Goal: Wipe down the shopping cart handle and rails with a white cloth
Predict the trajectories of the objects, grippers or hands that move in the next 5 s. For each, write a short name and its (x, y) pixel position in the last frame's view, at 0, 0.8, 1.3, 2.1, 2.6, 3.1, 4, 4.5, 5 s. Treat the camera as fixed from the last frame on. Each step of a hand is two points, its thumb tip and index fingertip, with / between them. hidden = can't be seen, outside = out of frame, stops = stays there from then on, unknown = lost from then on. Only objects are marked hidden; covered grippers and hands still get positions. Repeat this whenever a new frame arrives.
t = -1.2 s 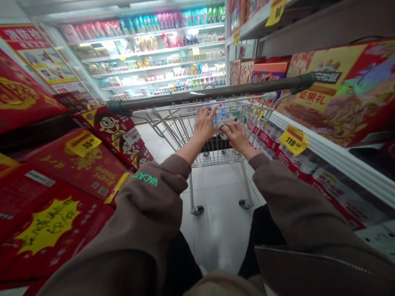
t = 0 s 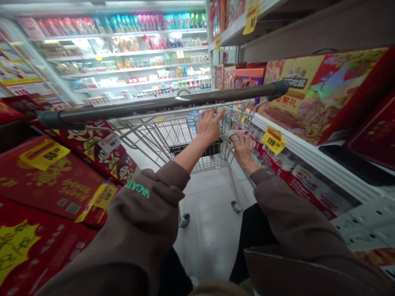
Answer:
white cloth: (236, 138) (226, 143) (221, 146) (214, 151) (212, 153) (208, 156) (199, 138) (200, 143) (199, 150)
left hand: (215, 124)/(226, 110) (195, 142)/(199, 128) (191, 152)/(197, 140) (176, 153)/(180, 142) (179, 158)/(183, 146) (167, 157)/(166, 142) (165, 156)/(158, 139) (168, 149)/(163, 134) (178, 148)/(168, 136)
right hand: (236, 142)/(229, 135) (227, 147)/(221, 140) (223, 150)/(217, 143) (216, 154)/(209, 149) (212, 157)/(206, 153) (209, 161)/(203, 154) (197, 145)/(192, 138) (201, 149)/(194, 142) (201, 156)/(195, 150)

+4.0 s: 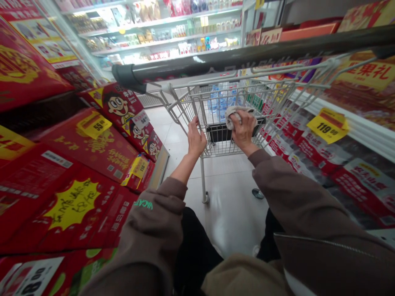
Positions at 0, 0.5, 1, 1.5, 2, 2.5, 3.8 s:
white cloth: (238, 116) (237, 122) (232, 131) (236, 126) (227, 126) (224, 139) (216, 158)
metal shopping cart: (233, 117) (232, 113) (237, 112) (241, 113) (242, 111) (243, 112) (247, 126)
left hand: (200, 133)/(196, 114) (202, 127)/(198, 110) (213, 126)/(204, 111) (209, 125)/(210, 111) (205, 125)/(202, 110) (209, 129)/(204, 113) (207, 150)/(205, 135)
right hand: (235, 124)/(229, 116) (236, 129)/(230, 120) (235, 137)/(227, 130) (230, 134)/(225, 128) (225, 134)/(217, 127) (223, 146)/(216, 140) (215, 167)/(207, 164)

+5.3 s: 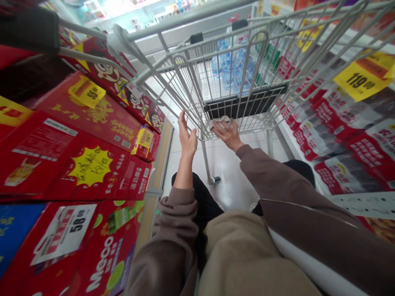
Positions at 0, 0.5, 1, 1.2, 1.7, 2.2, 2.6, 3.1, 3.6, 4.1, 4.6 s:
white cloth: (222, 123) (226, 113) (226, 125) (229, 123) (238, 124) (248, 122) (256, 109) (267, 104) (277, 108) (293, 95) (302, 84)
metal shopping cart: (241, 82) (233, 84) (230, 79) stops
left hand: (198, 124)/(184, 109) (201, 113)/(173, 99) (200, 108)/(182, 100) (199, 106)/(177, 99) (211, 125)/(208, 108) (220, 125)/(218, 109) (230, 128)/(227, 111) (231, 130)/(230, 112) unknown
right hand: (218, 133)/(210, 129) (219, 125)/(213, 118) (225, 131)/(218, 132) (227, 130)/(220, 130) (235, 129)/(228, 128) (246, 126)/(239, 123) (252, 119)/(245, 115) (262, 116)/(256, 112) (274, 116)/(269, 111) (285, 110)/(282, 100) (297, 100)/(297, 83)

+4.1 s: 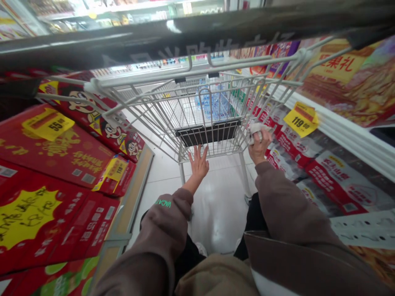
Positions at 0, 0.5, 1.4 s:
white cloth: (257, 131) (261, 124) (223, 100)
left hand: (206, 162)/(206, 147) (202, 162)/(204, 148) (192, 151)/(190, 137)
right hand: (254, 143)/(250, 134) (260, 136)/(257, 124) (234, 121)/(227, 91)

